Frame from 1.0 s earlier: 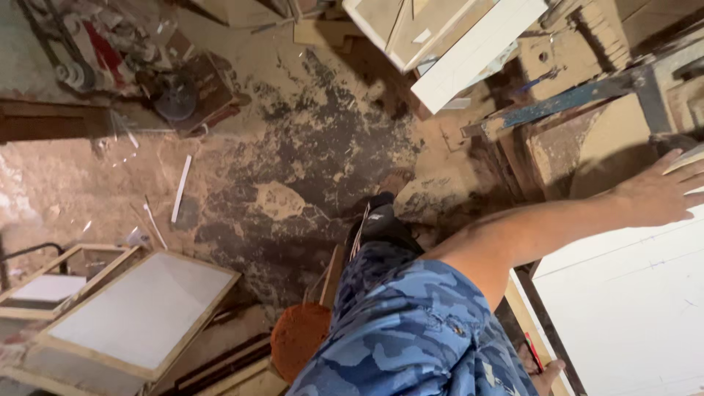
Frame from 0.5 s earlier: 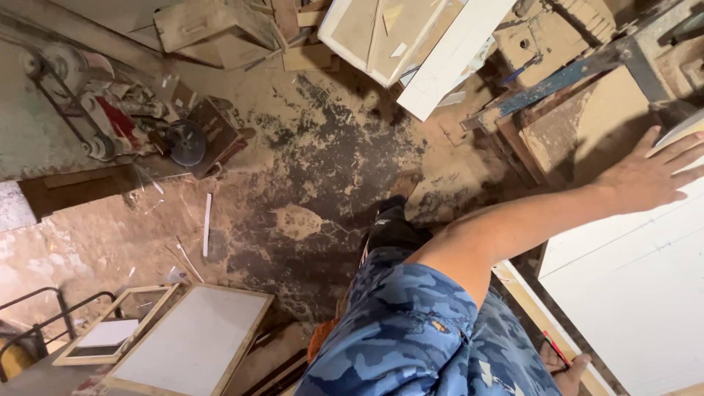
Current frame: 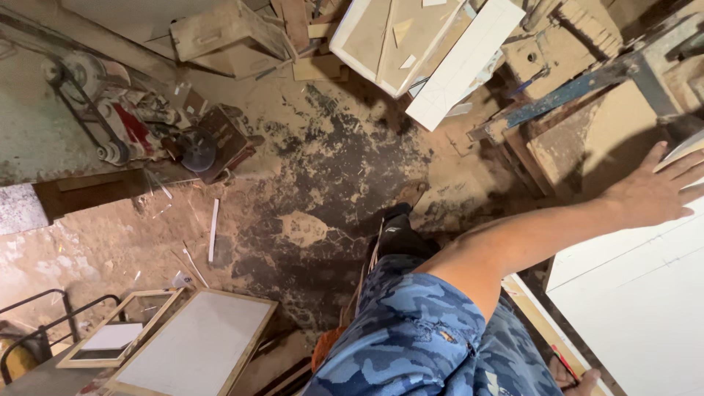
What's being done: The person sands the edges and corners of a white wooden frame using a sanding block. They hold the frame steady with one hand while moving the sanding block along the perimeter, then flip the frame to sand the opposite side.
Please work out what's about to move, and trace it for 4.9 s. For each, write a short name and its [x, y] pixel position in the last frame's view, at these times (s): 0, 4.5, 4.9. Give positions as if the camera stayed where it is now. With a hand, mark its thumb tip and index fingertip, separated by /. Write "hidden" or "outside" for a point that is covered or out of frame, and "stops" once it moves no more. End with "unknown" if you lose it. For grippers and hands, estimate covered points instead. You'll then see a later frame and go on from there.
wooden frame with white marked panel: [644, 303] [670, 306] [652, 305]
red pencil: [565, 364] [525, 348] [538, 348]
left hand: [686, 208]/[703, 177] outside [684, 131]/[666, 120]
right hand: [606, 355]/[589, 343] [566, 360]/[551, 348] [576, 361]/[559, 349]

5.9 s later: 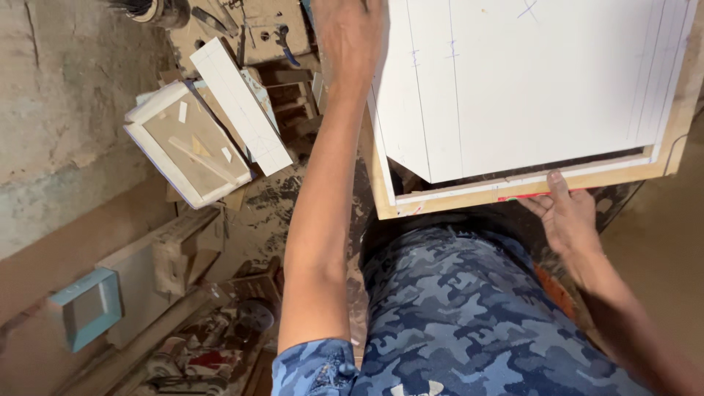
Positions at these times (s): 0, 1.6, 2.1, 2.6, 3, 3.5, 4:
wooden frame with white marked panel: [528, 79] [519, 76] [517, 72] [520, 68] stops

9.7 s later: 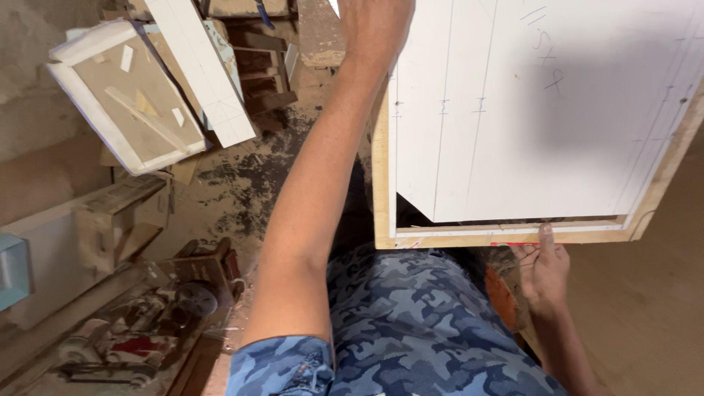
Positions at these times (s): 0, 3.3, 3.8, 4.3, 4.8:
wooden frame with white marked panel: [533, 99] [543, 88] [540, 84] [539, 83] [544, 79]

